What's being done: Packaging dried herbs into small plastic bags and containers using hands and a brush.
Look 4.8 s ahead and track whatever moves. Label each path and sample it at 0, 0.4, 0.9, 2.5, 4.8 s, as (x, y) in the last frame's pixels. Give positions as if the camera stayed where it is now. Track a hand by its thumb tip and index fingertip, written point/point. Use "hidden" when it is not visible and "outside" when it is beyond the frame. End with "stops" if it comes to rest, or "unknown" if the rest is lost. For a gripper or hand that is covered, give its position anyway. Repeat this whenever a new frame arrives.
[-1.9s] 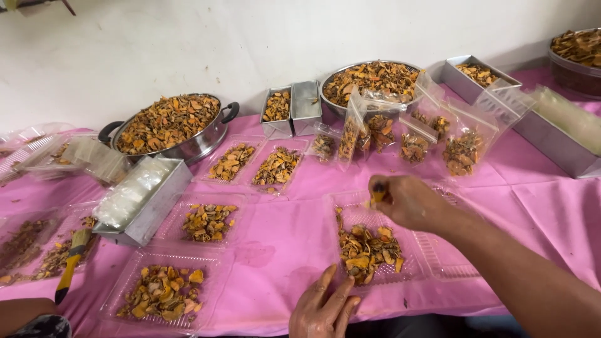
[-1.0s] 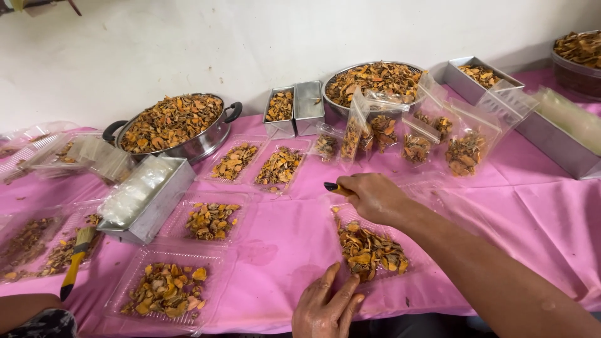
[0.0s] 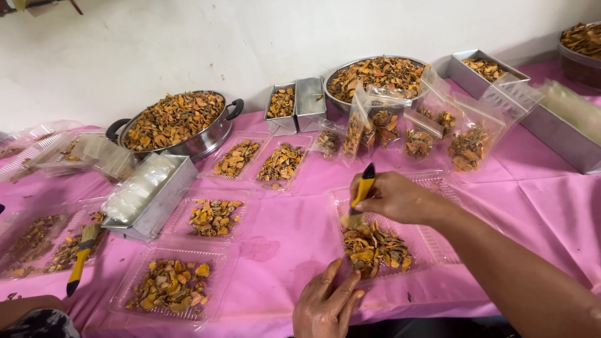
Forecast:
yellow-handled paintbrush: (362, 194) (382, 184) (414, 157) (452, 153) (443, 232)
left hand: (360, 291)/(356, 273) (357, 292)/(356, 274) (358, 294)/(351, 267) (351, 229)/(362, 232) (353, 287)/(365, 271)
right hand: (356, 204)/(353, 206) (377, 193)/(379, 194) (406, 172)/(403, 167) (428, 164)/(426, 152) unknown

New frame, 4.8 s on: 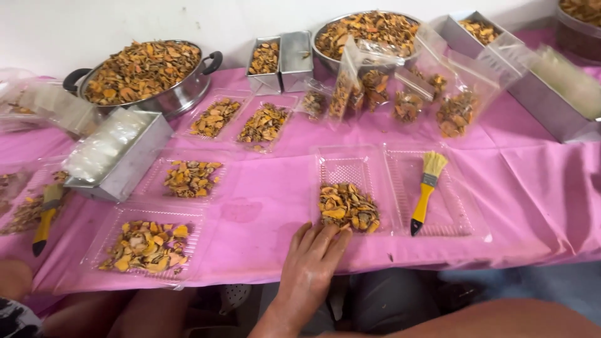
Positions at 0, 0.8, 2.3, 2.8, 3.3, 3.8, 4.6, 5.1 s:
yellow-handled paintbrush: (425, 192) (422, 186) (426, 178) (435, 173) (437, 176) (433, 159) (453, 155) (464, 165)
dried orange herb slice: hidden hidden hidden (349, 188) (351, 177) (354, 163) (341, 150) (337, 153)
left hand: (333, 246)/(346, 230) (337, 208)/(340, 202) (330, 197)/(343, 197) (346, 195)/(357, 189) (339, 182)/(354, 165) (341, 171)/(343, 130) (331, 149)/(340, 134) (338, 184)/(351, 185)

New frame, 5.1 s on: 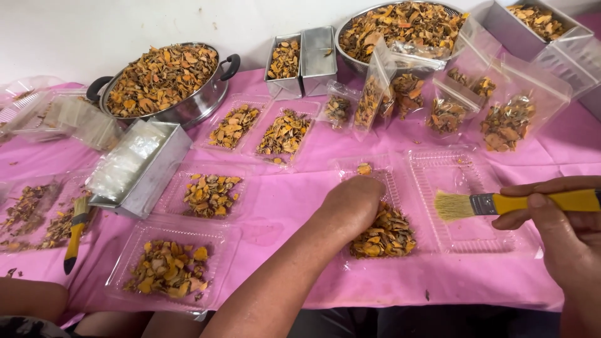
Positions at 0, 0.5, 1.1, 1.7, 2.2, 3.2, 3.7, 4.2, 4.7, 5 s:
yellow-handled paintbrush: (521, 203) (491, 217) (497, 213) (510, 224) (515, 226) (500, 214) (500, 165) (488, 170) (462, 164) (444, 155)
dried orange herb slice: hidden (385, 201) (359, 170) hidden hidden hidden hidden hidden hidden hidden
left hand: (364, 203)/(378, 204) (376, 208)/(386, 210) (359, 175)/(358, 176) (358, 206)/(365, 200) (368, 217)/(379, 230) (376, 207)/(381, 198) (346, 201)/(357, 206) (367, 217)/(373, 220) (380, 184)/(384, 183) (359, 167)/(364, 165)
right hand: (535, 184)/(522, 197) (493, 208)/(480, 200) (506, 203)/(495, 202) (525, 213)/(515, 213) (528, 217)/(523, 214) (495, 216)/(495, 210) (505, 152)/(505, 150) (478, 173)/(481, 158) (467, 165)/(463, 153) (445, 154)/(440, 142)

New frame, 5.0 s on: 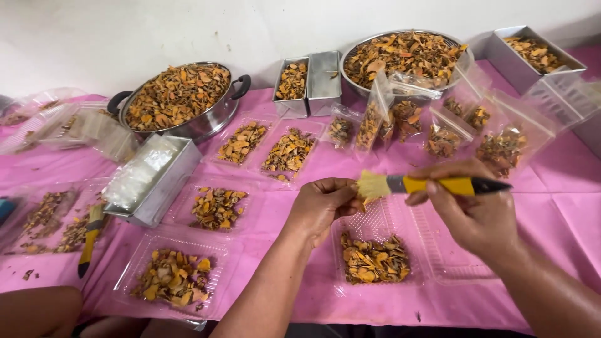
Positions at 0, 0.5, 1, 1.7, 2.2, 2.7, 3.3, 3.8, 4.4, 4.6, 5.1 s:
yellow-handled paintbrush: (432, 185) (451, 168) (443, 174) (445, 177) (443, 203) (432, 189) (446, 174) (443, 175) (424, 220) (440, 202) (441, 177)
dried orange herb slice: hidden hidden hidden hidden (363, 226) (356, 198) hidden hidden hidden hidden hidden
dried orange herb slice: hidden hidden hidden hidden hidden hidden hidden hidden hidden (358, 230) (357, 202)
left hand: (355, 190)/(361, 188) (363, 196)/(369, 207) (354, 262)/(362, 270) (372, 270)/(377, 269) (365, 228)/(371, 223) (355, 206)/(353, 198) (354, 221)/(356, 215) (347, 264)/(358, 272) (363, 244)/(368, 239) (361, 233)/(360, 224) (354, 211)/(354, 205)
right hand: (433, 184)/(428, 173) (443, 166)/(437, 163) (434, 171)/(433, 168) (439, 177)/(435, 169) (442, 206)/(431, 196) (440, 178)/(435, 178) (446, 167)/(445, 166) (441, 170)/(437, 177) (428, 218)/(419, 209) (435, 206)/(426, 197) (441, 181)/(436, 174)

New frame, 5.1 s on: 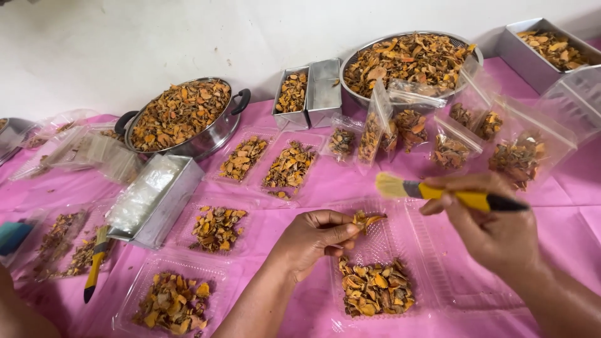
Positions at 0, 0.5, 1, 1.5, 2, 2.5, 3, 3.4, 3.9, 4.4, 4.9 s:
yellow-handled paintbrush: (449, 195) (454, 195) (454, 196) (452, 199) (432, 254) (439, 237) (458, 211) (460, 212) (462, 214) (460, 214) (455, 248)
left hand: (356, 231)/(356, 224) (343, 237)/(348, 230) (356, 280)/(368, 289) (360, 286)/(368, 294) (358, 238)/(364, 239) (359, 232)/(360, 226) (348, 224)/(351, 223) (386, 273)/(386, 277) (369, 284)/(377, 288) (388, 284)/(386, 285) (365, 237)/(360, 231)
right hand: (448, 200)/(443, 191) (448, 195)/(443, 188) (447, 194)/(441, 189) (444, 198)/(441, 189) (438, 266)/(428, 256) (448, 241)/(435, 231) (452, 209)/(448, 201) (450, 212)/(448, 201) (450, 212)/(450, 205) (450, 212)/(449, 205) (450, 249)/(439, 242)

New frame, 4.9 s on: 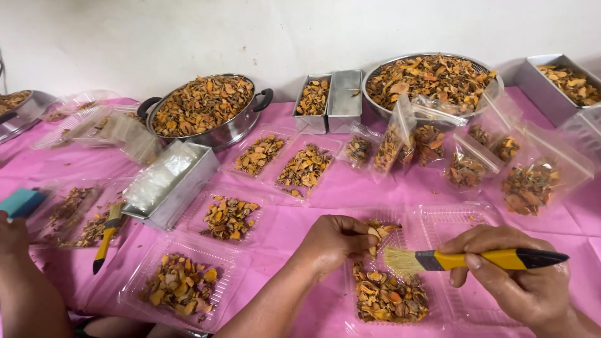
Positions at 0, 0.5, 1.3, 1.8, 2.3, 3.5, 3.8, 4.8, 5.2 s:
yellow-handled paintbrush: (471, 260) (465, 236) (491, 203) (484, 202) (479, 204) (543, 302) (557, 314) (526, 332) (497, 336)
dried orange herb slice: (374, 237) (376, 239) (374, 219) hidden hidden hidden hidden hidden hidden
left hand: (377, 243)/(373, 237) (381, 245)/(376, 239) (372, 218)/(378, 213) (375, 297)/(372, 304) (365, 305)/(376, 308) (366, 227)/(379, 219) (370, 238)/(375, 242) (377, 291)/(390, 296) (379, 278)/(384, 266)
right hand: (467, 260)/(456, 253) (460, 241)/(458, 230) (488, 197)/(483, 200) (480, 195)/(482, 193) (471, 196)/(474, 196) (557, 299)/(533, 275) (598, 326)/(577, 305) (539, 337)/(535, 325) (498, 332)/(490, 332)

